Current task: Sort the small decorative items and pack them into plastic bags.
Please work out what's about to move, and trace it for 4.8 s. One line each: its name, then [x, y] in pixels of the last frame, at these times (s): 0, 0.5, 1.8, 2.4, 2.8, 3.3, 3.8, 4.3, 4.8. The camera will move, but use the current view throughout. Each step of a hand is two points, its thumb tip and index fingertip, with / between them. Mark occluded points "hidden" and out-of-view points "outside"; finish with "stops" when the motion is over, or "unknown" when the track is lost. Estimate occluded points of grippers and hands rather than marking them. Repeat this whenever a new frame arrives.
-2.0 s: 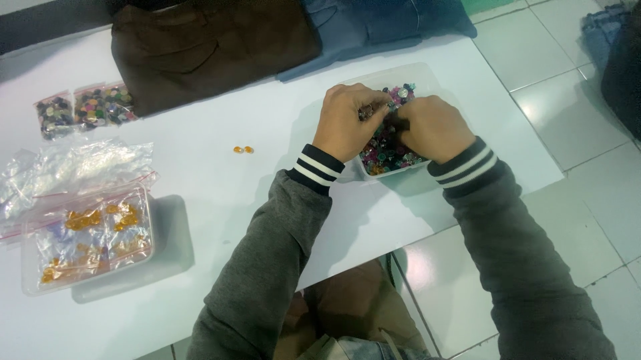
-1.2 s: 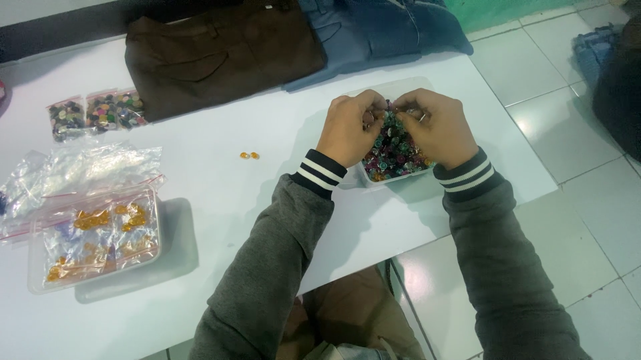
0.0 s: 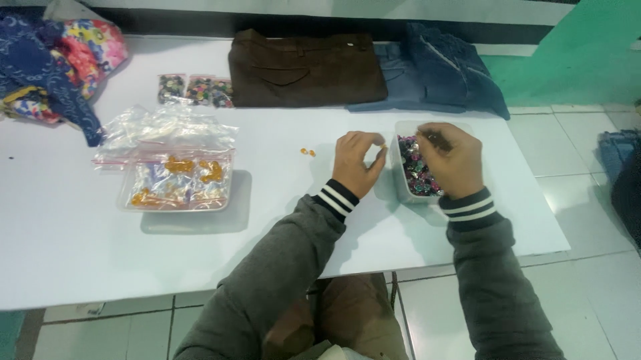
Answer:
cluster of orange buttons: [307, 152] [307, 152] [308, 149] [328, 135] stops
orange button: [384, 146] [297, 151] hidden hidden hidden hidden hidden hidden hidden
orange button: [418, 135] [311, 152] hidden hidden hidden hidden hidden hidden hidden
left hand: [382, 149]/[384, 141] [295, 158]/[295, 152] [296, 158]/[297, 148] [319, 178]/[314, 183] [402, 150]/[418, 146] [419, 189]/[413, 170] [424, 183]/[436, 139] [425, 186]/[431, 134] [430, 181]/[435, 129]
right hand: [419, 136]/[419, 129] [315, 153]/[311, 148] [311, 157]/[309, 141] [336, 187]/[337, 166] [413, 195]/[410, 179] [428, 193]/[434, 180] [443, 182]/[447, 141] [429, 156]/[423, 149] [435, 151]/[428, 143]

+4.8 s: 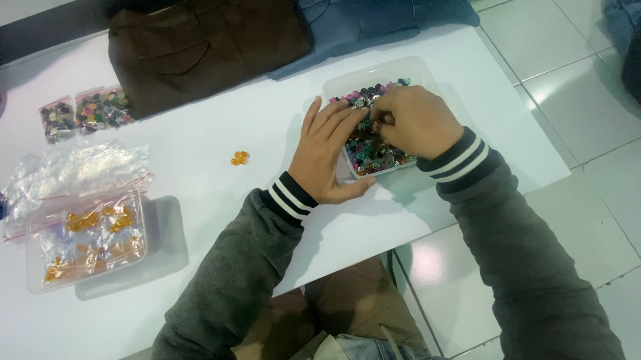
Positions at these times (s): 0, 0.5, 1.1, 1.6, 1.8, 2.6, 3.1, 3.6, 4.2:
left hand: [379, 180]/[369, 111] [324, 131]/[343, 109] [329, 126]/[347, 113] [334, 125]/[348, 117] [343, 123]/[352, 112] [357, 119]/[359, 108] [357, 120]/[358, 102] [356, 119]/[364, 109] [337, 113]/[339, 102]
right hand: [385, 127]/[376, 117] [362, 139]/[354, 130] [396, 106]/[392, 102] [383, 116]/[380, 109] [372, 113]/[372, 105] [375, 133]/[366, 122] [387, 107]/[388, 102] [362, 125]/[365, 117] [349, 115]/[347, 109]

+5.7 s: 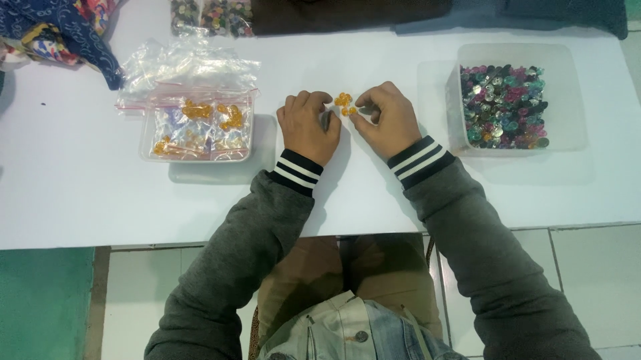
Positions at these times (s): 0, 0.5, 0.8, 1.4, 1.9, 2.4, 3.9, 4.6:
cluster of orange buttons: [344, 100] [344, 100] [344, 100] [344, 106] [361, 101] stops
left hand: [329, 118]/[328, 104] [333, 119]/[330, 108] [331, 118]/[331, 112] [327, 113]/[328, 104] [332, 110]/[326, 125] [390, 136]/[389, 126] [477, 173]/[491, 117] [471, 172]/[494, 116]
right hand: [353, 115]/[358, 107] [351, 115]/[351, 107] [350, 114]/[352, 106] [347, 113]/[346, 104] [353, 126]/[365, 136] [418, 182]/[420, 176] [573, 132]/[570, 118] [543, 119]/[538, 105]

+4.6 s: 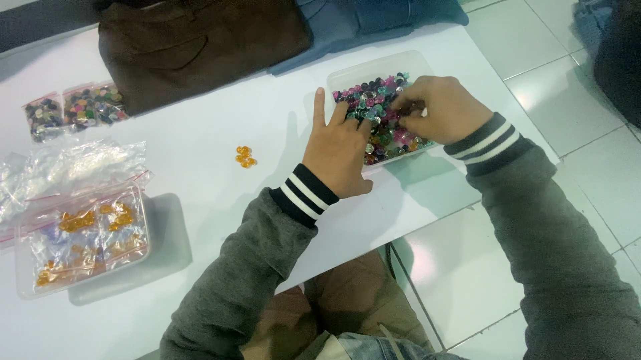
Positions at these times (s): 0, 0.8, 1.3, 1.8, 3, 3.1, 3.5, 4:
orange button: hidden hidden hidden hidden [290, 148] [274, 157] [251, 164] [245, 167]
left hand: [365, 181]/[365, 127] [376, 111]/[376, 105] [366, 115]/[371, 101] [360, 121]/[371, 105] [282, 157]/[281, 145] [260, 166]/[263, 159] [243, 171]/[245, 166] [241, 172]/[235, 154]
right hand: [401, 119]/[394, 108] [378, 113]/[377, 107] [383, 131]/[379, 120] [383, 123]/[379, 119] [295, 152]/[296, 146] [275, 163]/[278, 157] [252, 169]/[257, 161] [251, 170]/[247, 152]

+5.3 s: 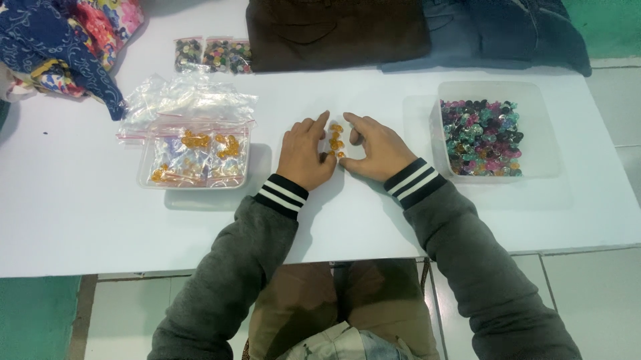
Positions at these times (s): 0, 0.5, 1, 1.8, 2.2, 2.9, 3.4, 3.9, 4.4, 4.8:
small clear zip bag: hidden hidden hidden hidden hidden [273, 84] [344, 36] [338, 62] [341, 72] [342, 72]
cluster of orange buttons: [337, 140] [336, 141] [346, 123] stops
left hand: [326, 156]/[328, 119] [332, 154]/[333, 124] [327, 158]/[324, 128] [240, 87]/[242, 79] [248, 91]/[247, 100] [260, 79]/[256, 80] [346, 68]/[324, 62] [336, 69]/[337, 87] [345, 73]/[340, 85] [343, 82]/[341, 89]
right hand: [342, 159]/[345, 120] [335, 153]/[340, 126] [352, 140]/[356, 128] [276, 103]/[274, 87] [255, 99]/[262, 88] [270, 78]/[267, 75] [364, 48]/[359, 47] [342, 80]/[344, 65] [345, 89]/[340, 64] [361, 76]/[357, 54]

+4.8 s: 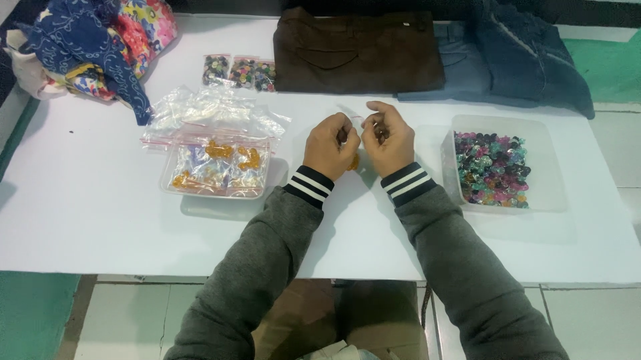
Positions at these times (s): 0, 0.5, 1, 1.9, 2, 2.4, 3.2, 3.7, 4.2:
small clear zip bag: [353, 119] [353, 129] [362, 136] [336, 118] [336, 118] [340, 122] [354, 134] [359, 139] [361, 132]
left hand: [353, 129]/[350, 135] [354, 139]/[357, 109] [369, 145]/[369, 113] [352, 120]/[332, 99] [351, 121]/[331, 101] [357, 127]/[340, 101] [346, 126]/[347, 104] [365, 152]/[351, 122] [369, 147]/[359, 113]
right hand: [370, 125]/[368, 105] [366, 125]/[359, 120] [374, 121]/[365, 125] [363, 157]/[355, 155] [364, 156]/[356, 153] [369, 130]/[368, 122] [383, 117]/[378, 111] [378, 134]/[380, 134] [369, 126]/[371, 130]

